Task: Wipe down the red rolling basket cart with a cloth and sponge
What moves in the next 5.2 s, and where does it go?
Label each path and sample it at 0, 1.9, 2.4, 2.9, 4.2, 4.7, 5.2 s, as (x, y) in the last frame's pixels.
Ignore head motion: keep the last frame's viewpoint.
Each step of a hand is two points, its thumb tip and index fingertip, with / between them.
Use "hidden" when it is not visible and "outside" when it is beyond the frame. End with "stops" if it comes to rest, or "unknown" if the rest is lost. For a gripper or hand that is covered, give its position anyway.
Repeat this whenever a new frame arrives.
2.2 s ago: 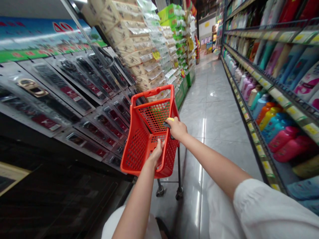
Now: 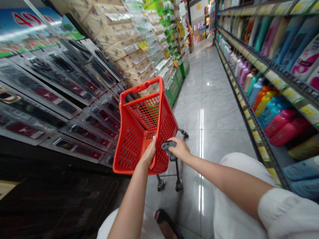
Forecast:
yellow sponge with gray cloth: (169, 147) hidden (176, 150) (175, 152) (179, 127) (181, 127) (187, 147)
left hand: (156, 136)/(164, 136) (159, 133)/(163, 132) (162, 128)/(166, 129) (163, 130)/(167, 133) (162, 156)/(158, 160) (164, 156)/(162, 163) (172, 160)/(169, 163)

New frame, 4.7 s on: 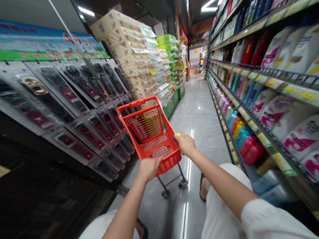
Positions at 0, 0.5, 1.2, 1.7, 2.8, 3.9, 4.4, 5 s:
red rolling basket cart: (151, 139) (150, 140) (143, 138) (144, 136) (147, 134) (147, 134) (147, 132) (146, 131)
yellow sponge with gray cloth: (177, 137) (180, 153) (182, 150) (183, 150) (183, 145) (187, 139) (174, 160) (180, 148)
left hand: (161, 158)/(157, 167) (168, 163)/(163, 167) (164, 161)/(159, 166) (163, 161)/(158, 167) (168, 157)/(163, 163) (172, 142)/(172, 151) (169, 136)/(180, 148) (171, 135)/(182, 145)
right hand: (179, 140)/(175, 140) (183, 160)/(178, 149) (181, 152)/(181, 143) (183, 154)/(178, 146) (185, 149)/(181, 140) (188, 139)/(189, 132) (174, 159)/(174, 152) (180, 150)/(182, 141)

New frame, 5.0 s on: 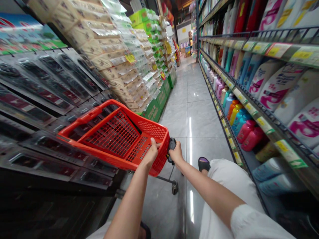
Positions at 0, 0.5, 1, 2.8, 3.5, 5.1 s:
red rolling basket cart: (122, 138) (120, 137) (119, 139) (115, 144) (113, 144) (111, 149)
yellow sponge with gray cloth: (171, 147) (169, 148) (170, 143) hidden (177, 137) hidden
left hand: (155, 137)/(170, 145) (153, 131)/(171, 139) (152, 136)/(159, 142) (155, 153)/(152, 156) (157, 147)/(154, 150) (157, 146)/(155, 148)
right hand: (171, 150)/(173, 138) (169, 153)/(169, 141) (170, 153)/(164, 143) unknown

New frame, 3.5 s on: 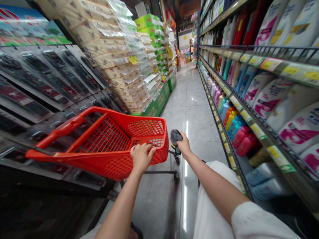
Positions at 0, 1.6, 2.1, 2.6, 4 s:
red rolling basket cart: (112, 143) (110, 147) (110, 146) (108, 149) (101, 157)
yellow sponge with gray cloth: (176, 139) hidden hidden (168, 150) (170, 134)
left hand: (156, 147)/(153, 151) (156, 147)/(154, 149) (159, 139)/(157, 141) (163, 136)/(160, 139) (125, 155)/(122, 161)

